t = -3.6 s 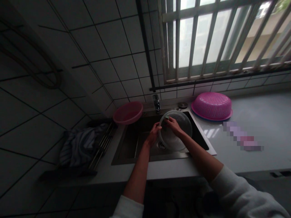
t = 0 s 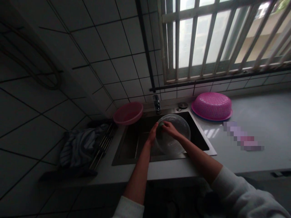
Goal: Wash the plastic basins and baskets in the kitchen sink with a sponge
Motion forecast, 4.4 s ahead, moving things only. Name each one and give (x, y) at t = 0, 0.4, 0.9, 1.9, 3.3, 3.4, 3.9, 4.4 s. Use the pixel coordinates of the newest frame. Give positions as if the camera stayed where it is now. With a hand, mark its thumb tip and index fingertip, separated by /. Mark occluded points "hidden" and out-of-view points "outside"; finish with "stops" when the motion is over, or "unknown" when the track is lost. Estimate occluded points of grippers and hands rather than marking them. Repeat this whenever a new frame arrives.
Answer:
green sponge: (161, 127) (158, 130) (157, 133) (167, 123) (162, 127) (168, 122) (165, 123) (164, 125)
right hand: (161, 126)/(160, 126) (158, 130)/(157, 130) (158, 138)/(157, 137) (165, 124)/(163, 123) (161, 128)/(161, 128) (167, 121)/(166, 121) (164, 122)/(163, 122) (163, 124)/(163, 124)

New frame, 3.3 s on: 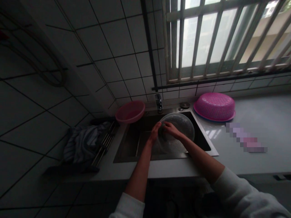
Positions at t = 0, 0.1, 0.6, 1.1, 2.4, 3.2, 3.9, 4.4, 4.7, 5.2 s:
green sponge: (163, 126) (170, 121) (166, 122) (165, 124) (163, 127) (166, 121) (161, 127) (165, 123) (163, 126) (163, 128)
right hand: (163, 127)/(162, 127) (168, 120)/(167, 120) (166, 121)/(165, 121) (165, 123)/(164, 123) (163, 128)/(162, 127) (166, 121)/(166, 122) (160, 129)/(159, 130) (164, 123)/(163, 123) (163, 126)/(161, 126) (163, 127)/(161, 126)

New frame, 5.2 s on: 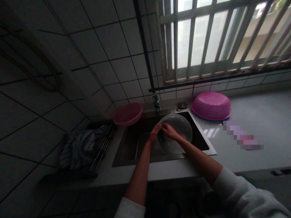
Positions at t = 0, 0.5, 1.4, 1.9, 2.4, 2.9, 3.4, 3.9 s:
green sponge: (161, 130) (162, 131) (159, 135) (159, 134) (158, 133) (161, 129) (167, 122) (167, 126)
right hand: (162, 128)/(160, 128) (162, 130)/(159, 130) (159, 138)/(158, 137) (159, 137)/(157, 136) (158, 134)/(157, 134) (163, 126)/(161, 126) (167, 118)/(166, 119) (166, 122)/(166, 124)

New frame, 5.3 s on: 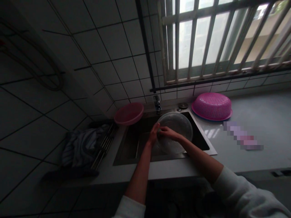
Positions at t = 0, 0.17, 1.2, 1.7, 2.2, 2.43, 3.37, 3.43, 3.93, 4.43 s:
green sponge: (159, 133) (159, 133) (159, 134) (160, 138) (159, 135) (166, 124) (161, 128) (165, 124) (166, 124) (168, 122)
right hand: (159, 131)/(158, 131) (159, 131)/(158, 131) (159, 135)/(158, 134) (158, 139)/(158, 137) (159, 136)/(157, 134) (165, 122)/(164, 122) (161, 128)/(160, 128) (164, 122)/(163, 123) (165, 121)/(164, 121) (166, 121)/(165, 121)

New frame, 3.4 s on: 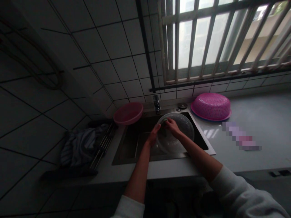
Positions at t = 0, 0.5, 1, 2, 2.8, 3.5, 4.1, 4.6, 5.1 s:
green sponge: (164, 124) (165, 124) (167, 122) (167, 123) (163, 126) (161, 130) (162, 132) (163, 127) (159, 131)
right hand: (164, 122)/(163, 122) (165, 121)/(164, 121) (165, 120)/(165, 121) (165, 121)/(165, 121) (162, 126)/(161, 126) (161, 129)/(160, 129) (161, 130)/(160, 130) (162, 126)/(161, 126) (159, 130)/(158, 129)

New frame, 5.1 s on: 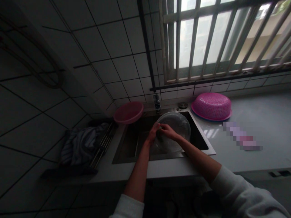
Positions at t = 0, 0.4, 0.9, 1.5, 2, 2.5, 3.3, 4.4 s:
green sponge: (159, 131) (158, 135) (159, 134) (163, 125) (161, 125) (161, 125) (159, 132) (158, 130)
right hand: (159, 129)/(158, 129) (158, 135)/(157, 134) (159, 132)/(157, 132) (163, 123)/(162, 124) (162, 123)/(161, 124) (162, 123)/(161, 124) (159, 131)/(158, 131) (159, 128)/(158, 128)

